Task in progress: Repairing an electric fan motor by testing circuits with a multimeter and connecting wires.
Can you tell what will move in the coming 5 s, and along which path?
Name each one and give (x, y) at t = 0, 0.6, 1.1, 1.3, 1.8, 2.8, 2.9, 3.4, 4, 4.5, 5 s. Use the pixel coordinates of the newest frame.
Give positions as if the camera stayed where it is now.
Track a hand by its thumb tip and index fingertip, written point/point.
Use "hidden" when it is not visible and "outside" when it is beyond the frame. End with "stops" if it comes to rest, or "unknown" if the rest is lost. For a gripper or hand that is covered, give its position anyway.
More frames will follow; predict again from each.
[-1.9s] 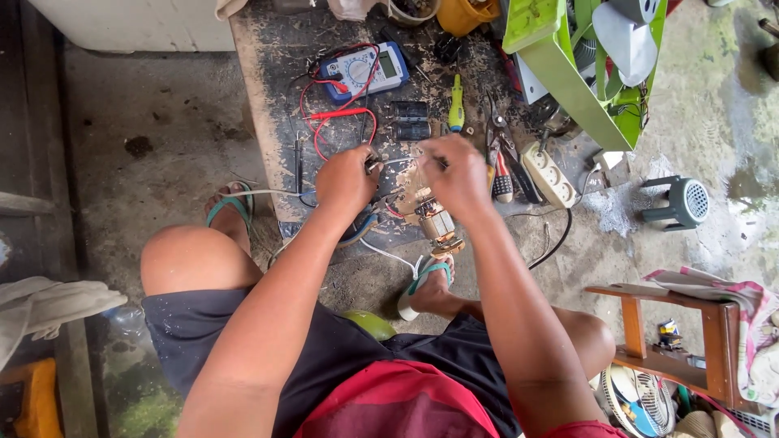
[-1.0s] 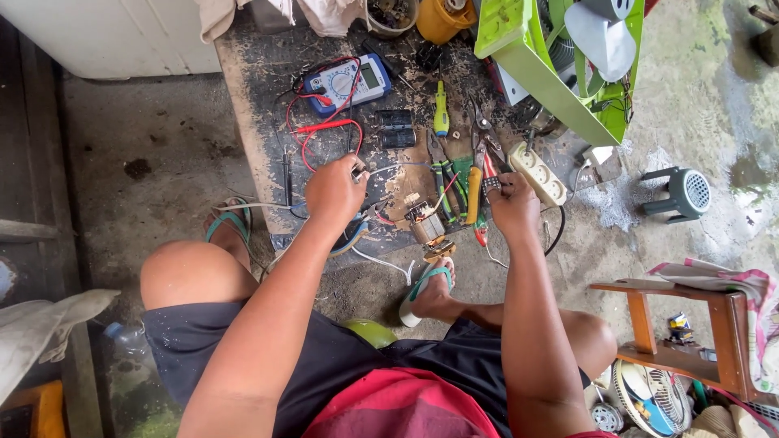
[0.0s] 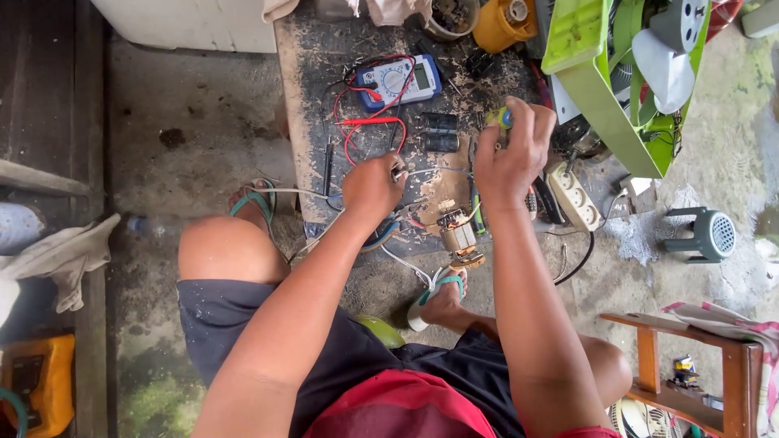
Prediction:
lime-green soldering iron with blue end: (499, 119) (439, 136) (419, 132) (396, 144) (411, 147) (451, 140) (481, 135) (448, 154) (422, 169) hidden hidden
left hand: (403, 177)/(403, 173) (401, 177)/(405, 172) (390, 180)/(393, 189) (381, 186)/(387, 199) (371, 192)/(387, 195) (399, 182)/(399, 172) (400, 180)/(399, 171) (401, 180)/(398, 174) (404, 180)/(404, 169) (398, 176)/(400, 172) (400, 180)/(400, 175)
right hand: (500, 125)/(506, 102) (460, 131)/(465, 102) (426, 114)/(442, 101) (416, 134)/(409, 115) (424, 136)/(429, 121) (463, 137)/(466, 110) (472, 136)/(468, 118) (408, 164)/(407, 163) (418, 175)/(412, 167) stops

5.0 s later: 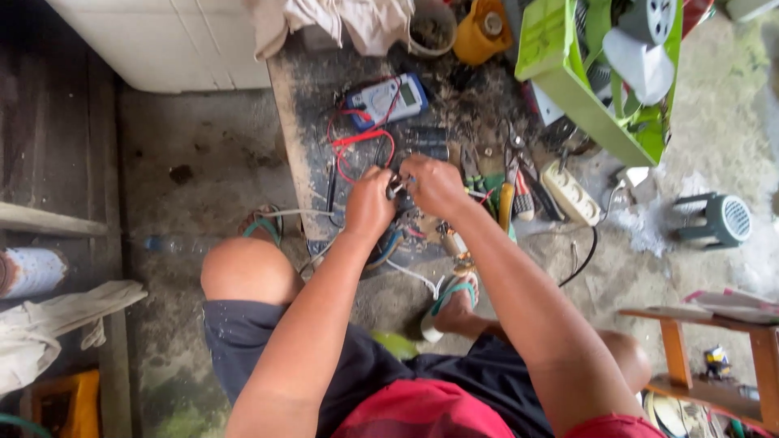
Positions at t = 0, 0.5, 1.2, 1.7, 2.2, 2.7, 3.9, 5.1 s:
lime-green soldering iron with blue end: hidden hidden (413, 180) (415, 178) (467, 142) (499, 110) (590, 305) (577, 168)
small switch with attached wires: (394, 187) (400, 192) (396, 188) (386, 183) (372, 171) (377, 178) (360, 193) (371, 178)
white cable piece with split end: (411, 273) (411, 273) (411, 273) (406, 274) (398, 183) (408, 153) (456, 318) (375, 318)
left hand: (394, 194)/(394, 189) (385, 188)/(394, 179) (393, 192)/(392, 188) (392, 184)/(391, 183) (381, 175)/(383, 174) (388, 181)/(390, 183) (359, 195)/(349, 173) (386, 179)/(389, 185)
right hand: (407, 186)/(407, 181) (419, 177)/(403, 172) (407, 184)/(407, 177) (407, 183)/(407, 180) (450, 139)/(450, 135) (481, 97)/(478, 95) (547, 302)/(550, 294) (552, 164)/(555, 151)

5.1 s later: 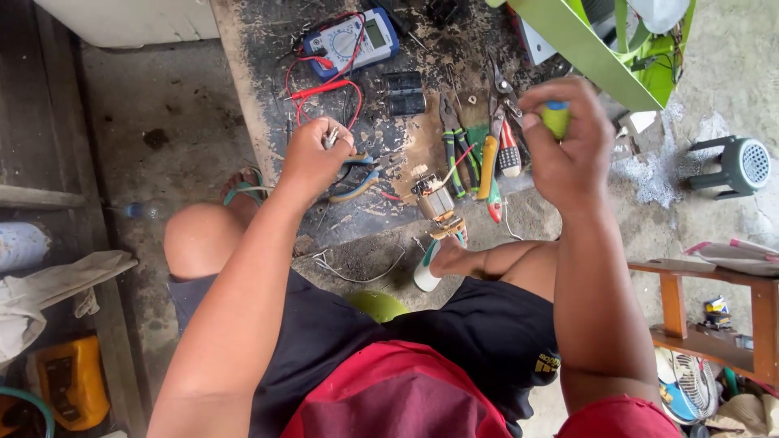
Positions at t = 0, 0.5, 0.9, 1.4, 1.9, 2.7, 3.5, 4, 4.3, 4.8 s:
lime-green soldering iron with blue end: (554, 119) (414, 158) (407, 161) (398, 160) (391, 159) (355, 272) (421, 134) (439, 140) (439, 139) (424, 145)
small switch with attached wires: (330, 139) (343, 135) (349, 154) (291, 145) outside (268, 234) (311, 198) (358, 167) (367, 158) (367, 155)
left hand: (347, 139)/(351, 146) (364, 132)/(368, 133) (377, 153)/(370, 153) (331, 130)/(337, 140) outside (268, 197)/(281, 157) (319, 185)/(315, 159) (362, 151)/(370, 141) (376, 151)/(384, 142) (379, 148)/(386, 141)
right hand: (527, 116)/(528, 100) (398, 160)/(384, 149) (384, 163)/(380, 148) (380, 147)/(382, 153) (381, 170)/(380, 173) (324, 290)/(327, 291) (387, 136)/(384, 131) (406, 142)/(404, 134) (411, 146)/(410, 142) (397, 148)/(399, 136)

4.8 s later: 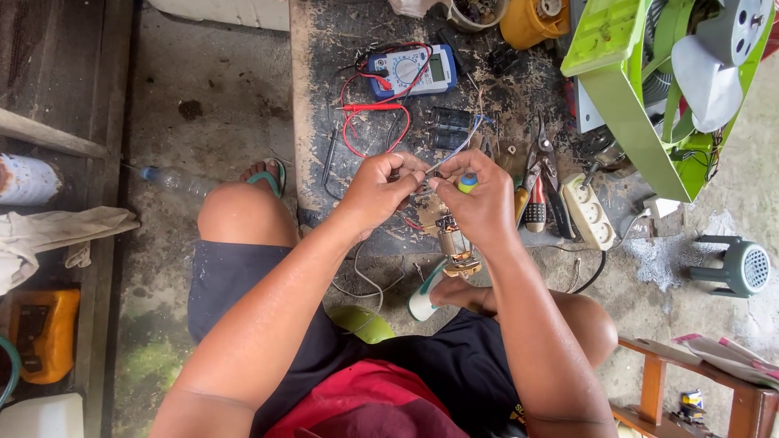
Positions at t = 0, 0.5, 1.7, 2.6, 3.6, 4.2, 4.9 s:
lime-green soldering iron with blue end: (466, 184) (457, 189) (454, 192) (449, 201) (456, 193) (457, 191) (439, 153)
small switch with attached wires: (408, 179) (404, 180) (403, 184) (403, 192) (413, 181) (414, 177) (391, 151)
left hand: (420, 175)/(427, 170) (424, 174)/(421, 172) (419, 176)/(422, 172) (415, 196)/(414, 188) (427, 186)/(425, 178) (434, 185)/(428, 182) (396, 153)/(399, 153)
right hand: (439, 180)/(444, 169) (432, 185)/(435, 174) (434, 179)/(436, 178) (421, 195)/(424, 169) (438, 184)/(433, 180) (439, 186)/(438, 182) (425, 155)/(420, 161)

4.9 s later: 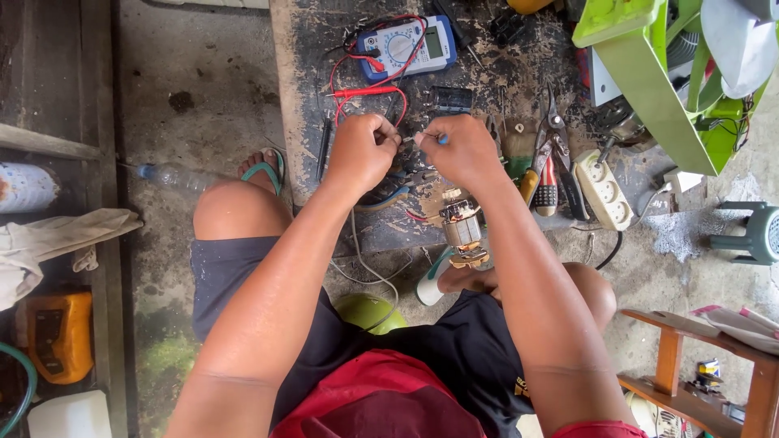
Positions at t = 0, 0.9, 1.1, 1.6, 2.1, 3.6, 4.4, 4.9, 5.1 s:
lime-green soldering iron with blue end: (441, 140) (424, 138) (454, 122) (455, 123) (452, 130) (427, 150) stops
small switch with attached wires: (389, 140) (389, 145) (395, 144) (402, 134) (403, 134) (400, 156) stops
left hand: (395, 141)/(398, 141) (392, 154)/(397, 152) (399, 153)/(407, 150) (407, 142)/(417, 138) (408, 140)/(417, 138) (398, 162)/(400, 159) stops
right hand: (425, 142)/(420, 149) (421, 138)/(417, 141) (438, 123)/(435, 120) (432, 121)/(428, 113) (430, 127)/(428, 124) (417, 153)/(411, 153) stops

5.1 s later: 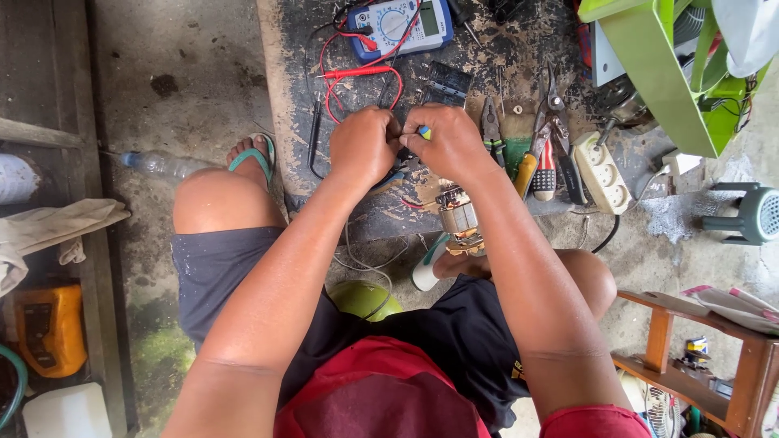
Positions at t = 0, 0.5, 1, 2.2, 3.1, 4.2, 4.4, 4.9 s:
lime-green soldering iron with blue end: (424, 133) (423, 136) (474, 105) (418, 110) (410, 114) (432, 92) (496, 87) (538, 115)
right hand: (409, 139)/(405, 138) (412, 141)/(408, 137) (463, 89)/(473, 70) (423, 121)/(430, 97) (432, 114)/(424, 100) (431, 95)/(443, 77) (507, 91)/(505, 83) (530, 139)/(545, 119)

